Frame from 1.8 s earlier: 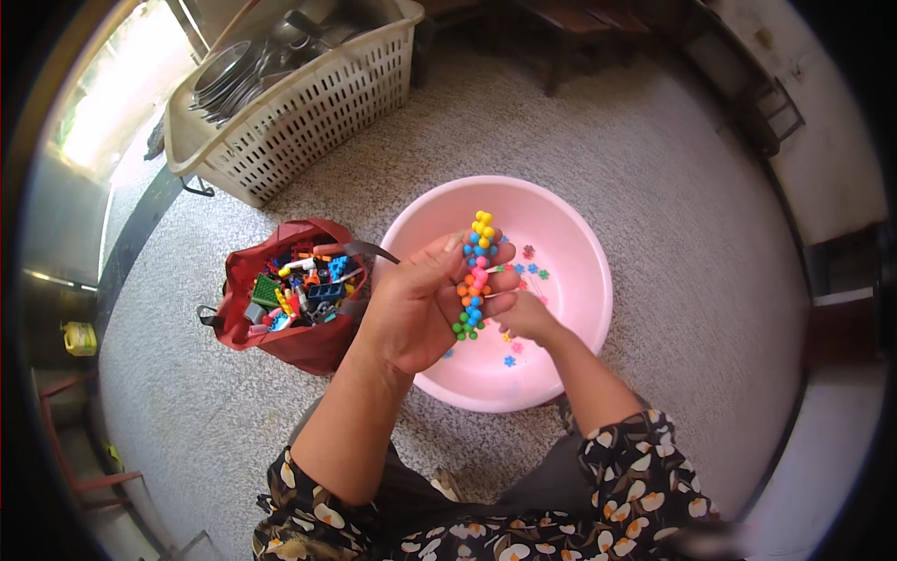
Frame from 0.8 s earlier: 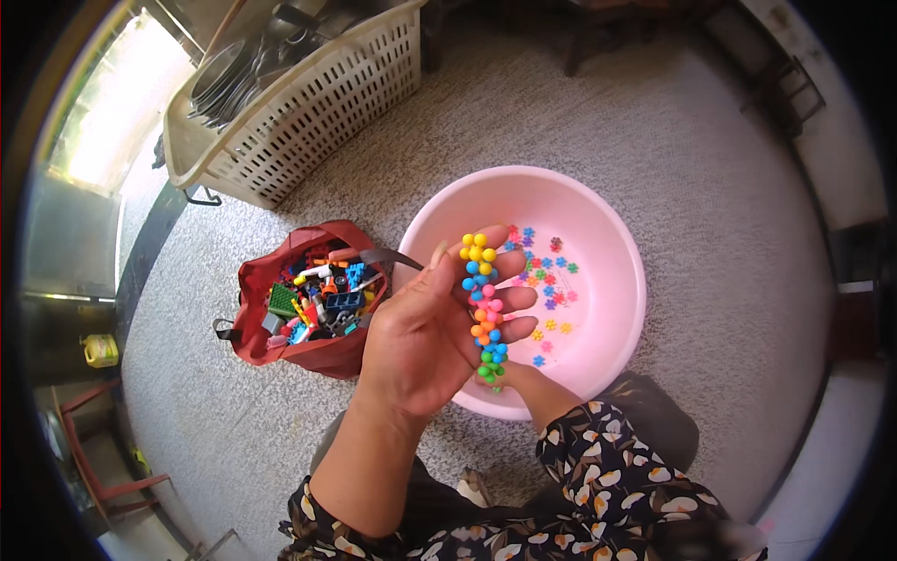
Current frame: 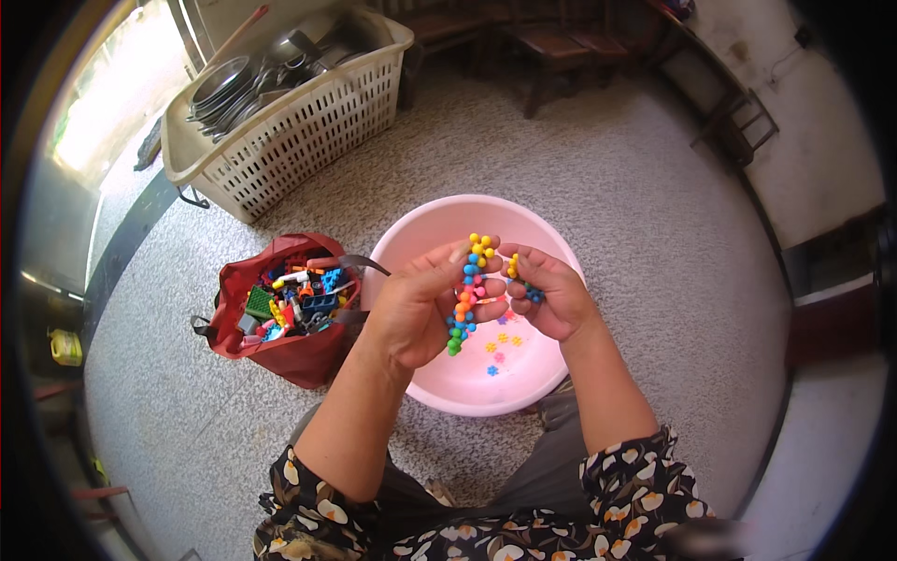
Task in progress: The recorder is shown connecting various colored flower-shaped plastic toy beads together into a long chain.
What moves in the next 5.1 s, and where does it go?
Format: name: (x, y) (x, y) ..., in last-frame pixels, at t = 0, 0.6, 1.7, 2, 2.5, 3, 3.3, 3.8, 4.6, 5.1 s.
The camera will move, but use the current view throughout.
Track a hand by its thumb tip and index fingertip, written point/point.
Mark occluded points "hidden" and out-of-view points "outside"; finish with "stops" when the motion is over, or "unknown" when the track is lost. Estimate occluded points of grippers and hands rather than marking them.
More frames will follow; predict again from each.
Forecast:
multicolored flower bead chain: (468, 293) (494, 307) (487, 316) (485, 318) (481, 316) (478, 316) (475, 315) (474, 308) (491, 309) (490, 305)
yellow flower bead: (513, 265) (553, 253) (538, 275) (528, 281) (524, 282) (517, 281) (511, 280) (511, 272) (530, 276) (528, 270)
green flower bead: (504, 330) (590, 261) (582, 277) (575, 283) (573, 284) (565, 285) (560, 289) (549, 277) (570, 287) (567, 285)
left hand: (463, 247)/(492, 240) (498, 276)/(512, 268) (496, 276)/(510, 280) (496, 279)/(509, 282) (496, 276)/(507, 279) (490, 270)/(502, 278) (484, 269)/(498, 278) (480, 262)/(495, 270) (493, 265)/(508, 263) (490, 261)/(507, 261)
right hand: (522, 257)/(508, 255) (567, 251)/(553, 241) (546, 279)/(542, 269) (539, 286)/(538, 274) (537, 289)/(534, 275) (530, 286)/(529, 271) (523, 285)/(521, 271) (518, 281)/(516, 265) (530, 287)/(531, 272) (530, 277)/(532, 263)

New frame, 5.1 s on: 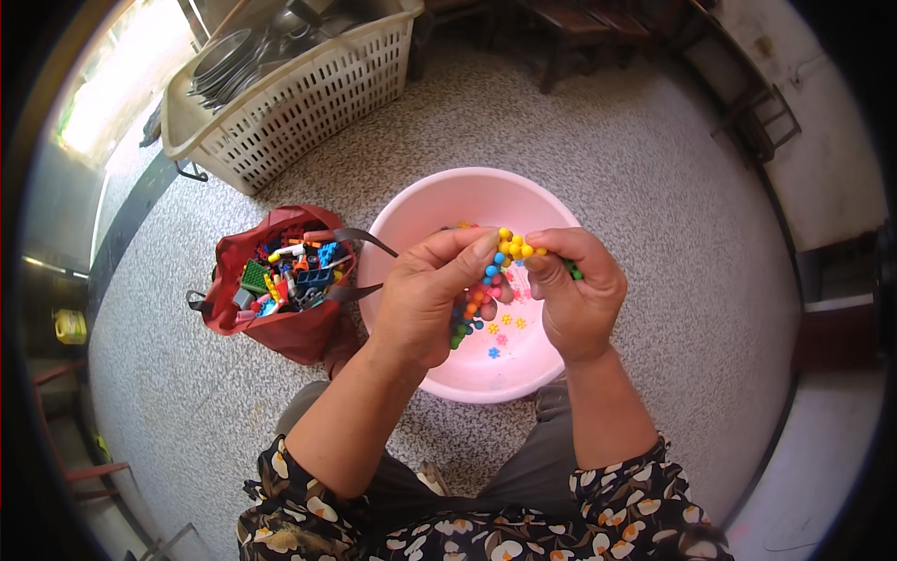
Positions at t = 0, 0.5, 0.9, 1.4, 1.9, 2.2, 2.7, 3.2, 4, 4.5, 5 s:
multicolored flower bead chain: (484, 289) (481, 296) (486, 292) (483, 287) (468, 298) (473, 324) (479, 328) (477, 328) (469, 326) (477, 337) (483, 334)
yellow flower bead: (528, 251) (525, 259) (529, 248) (519, 239) (560, 218) (548, 253) (532, 280) (520, 284) (503, 281) (507, 293) (513, 294)
green flower bead: (573, 271) (569, 281) (568, 273) (557, 263) (593, 233) (589, 256) (578, 275) (572, 279) (556, 244) (551, 248) (542, 273)
left hand: (484, 239)/(505, 239) (477, 240)/(500, 246) (477, 234)/(502, 245) (478, 237)/(497, 237) (462, 244)/(487, 247) (481, 281)/(501, 278) (497, 290)/(508, 287) (492, 289)/(505, 287) (457, 280)/(512, 270) (477, 286)/(523, 293) (486, 282)/(521, 301)
right hand: (530, 259)/(533, 243) (524, 264)/(530, 249) (529, 254)/(533, 241) (525, 241)/(528, 231) (572, 216)/(557, 206) (557, 252)/(545, 241) (539, 285)/(534, 272) (526, 292)/(523, 278) (577, 221)/(547, 223) (586, 231)/(552, 241) (553, 269)/(540, 255)

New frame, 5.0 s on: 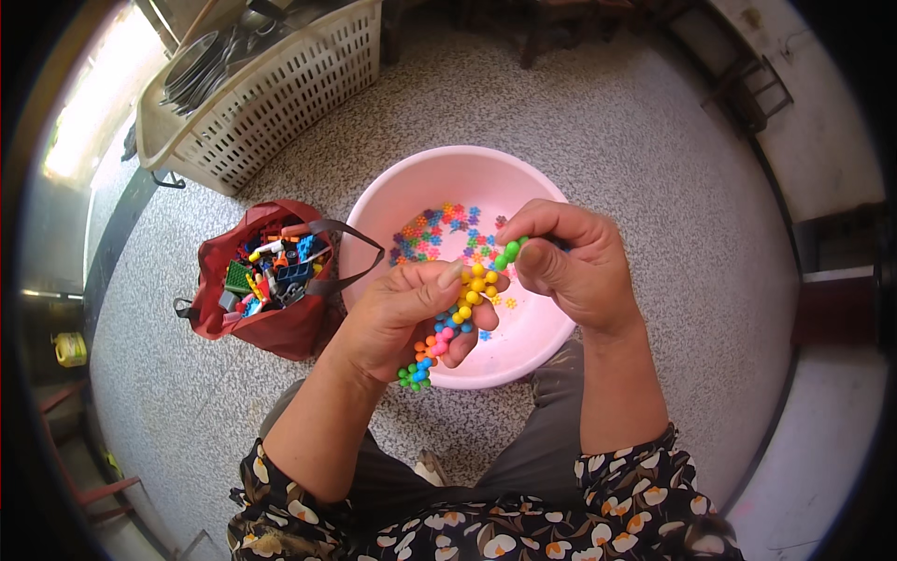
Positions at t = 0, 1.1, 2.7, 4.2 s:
multicolored flower bead chain: (450, 325) (465, 318) (470, 332) (345, 243)
yellow flower bead: (481, 279) (478, 285) (481, 316) (341, 229)
green flower bead: (510, 254) (496, 265) (497, 300) (340, 212)
blue flower bead: hidden hidden (508, 278) (330, 192)
left hand: (448, 268)/(492, 285) (455, 286)/(494, 278) (473, 288)/(496, 294) (305, 203)/(356, 188)
right hand: (523, 249)/(507, 234) (531, 239)/(519, 215) (519, 281)/(514, 257) (410, 330)/(408, 324)

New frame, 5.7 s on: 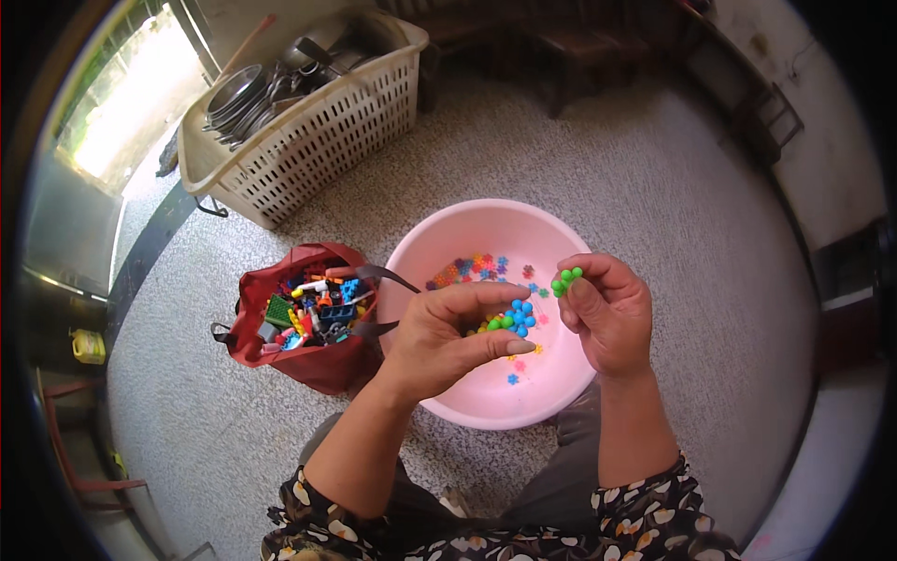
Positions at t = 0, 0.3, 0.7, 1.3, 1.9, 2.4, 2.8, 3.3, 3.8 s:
multicolored flower bead chain: (488, 325) (505, 328) (509, 326) (500, 337) (501, 349) (506, 354) (507, 364) (436, 296) (379, 297)
yellow flower bead: hidden hidden hidden hidden hidden hidden hidden (432, 287) (376, 290)
green flower bead: (499, 323) (519, 324) (518, 322) (506, 306) hidden hidden hidden (431, 268) (374, 271)
blue flower bead: (520, 317) (539, 320) (536, 319) (521, 301) (527, 321) (530, 336) (526, 353) (422, 249) (364, 258)
green flower bead: (566, 280) (564, 311) (554, 312) (529, 285) (538, 306) (544, 321) (539, 342) (421, 229) (361, 241)
red flower bead: hidden hidden hidden (561, 283) (584, 286) (564, 310) (550, 336) (414, 209) (354, 221)
left hand: (520, 347)/(523, 297) (538, 350)/(540, 296) (540, 341)/(541, 300) (517, 310)/(535, 274) (519, 312)/(543, 303) (525, 317)/(543, 322) (525, 331)/(539, 341) (398, 217)/(453, 220) (326, 227)/(371, 201)
right hand: (573, 284)/(564, 268) (569, 321)/(568, 300) (560, 318)/(561, 303) (582, 267)/(562, 259) (597, 286)/(575, 278) (568, 316)/(568, 301) (556, 340)/(553, 326) (554, 269)/(546, 270) (518, 322)/(522, 309)

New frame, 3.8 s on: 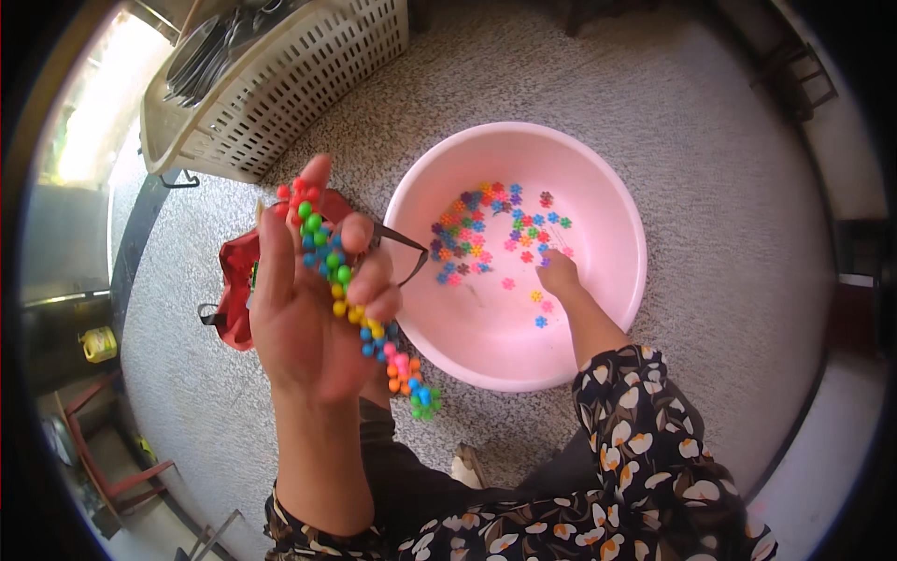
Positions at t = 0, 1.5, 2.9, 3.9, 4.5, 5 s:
multicolored flower bead chain: (349, 306) (410, 372) (576, 344) (563, 346) (531, 362) (542, 376)
yellow flower bead: (343, 296) (408, 374) hidden hidden hidden hidden
green flower bead: (338, 268) (416, 349) hidden hidden hidden hidden
blue flower bead: (321, 251) (397, 333) hidden hidden hidden hidden
green flower bead: (313, 226) (402, 299) hidden hidden hidden hidden
red flower bead: (299, 198) (390, 262) (591, 338) (577, 324) (574, 330) (571, 336)
purple flower bead: hidden hidden (625, 332) (598, 326) (584, 289) (588, 313)
pink flower bead: hidden hidden hidden hidden (654, 293) (627, 309)
green flower bead: hidden hidden (667, 356) (654, 352) (671, 288) (678, 315)
blue flower bead: hidden (548, 299) hidden hidden (657, 327) (654, 353)
left hand: (258, 217)/(322, 161) (338, 263)/(418, 232) (594, 350)/(600, 311) (580, 342)/(574, 315) (563, 307)/(582, 291) (563, 318)/(590, 301)
right hand: (537, 268)/(542, 253) (541, 272)/(527, 279) (626, 352)/(627, 310) (619, 329)/(608, 297) (659, 290)/(636, 251) (648, 306)/(624, 280)

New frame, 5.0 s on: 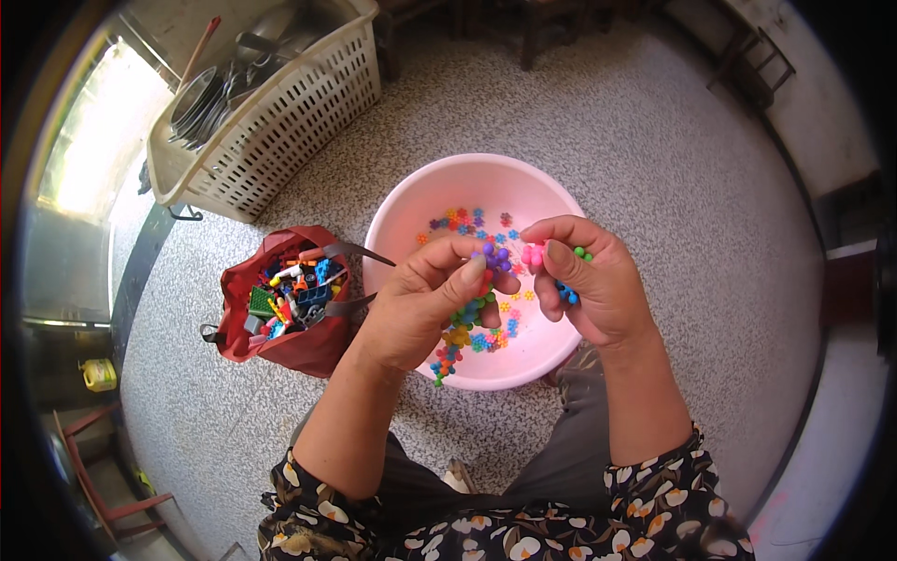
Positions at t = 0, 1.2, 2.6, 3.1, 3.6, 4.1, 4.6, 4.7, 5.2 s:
multicolored flower bead chain: (467, 314) (487, 296) (467, 327) (489, 298) (489, 293) (481, 296) (458, 321) (468, 315) (465, 336)
purple flower bead: (496, 259) (511, 293) (487, 290) hidden hidden hidden hidden hidden (474, 327)
pink flower bead: (534, 257) (525, 283) (491, 268) (505, 293) (497, 287) (490, 287) (487, 296) (487, 298) (484, 308)
green flower bead: (582, 255) (580, 291) (532, 248) (521, 270) (499, 270) (486, 275) (484, 257) (481, 253) (495, 287)
blue flower bead: (568, 292) hidden hidden (570, 292) hidden hidden hidden (571, 275) (552, 250)
left hand: (472, 261)/(500, 253) (507, 304)/(517, 277) (481, 281)/(503, 257) (498, 296)/(512, 271) (499, 297)/(506, 276) (487, 298)/(492, 275) (474, 269)/(490, 244) (472, 264)/(497, 243) (469, 286)/(497, 283)
right hand: (547, 248)/(530, 236) (539, 290)/(526, 270) (540, 252)/(523, 239) (525, 283)/(517, 258) (512, 279)/(503, 246) (500, 283)/(489, 251) (517, 270)/(502, 241) (568, 222)/(544, 209) (561, 230)/(544, 226)

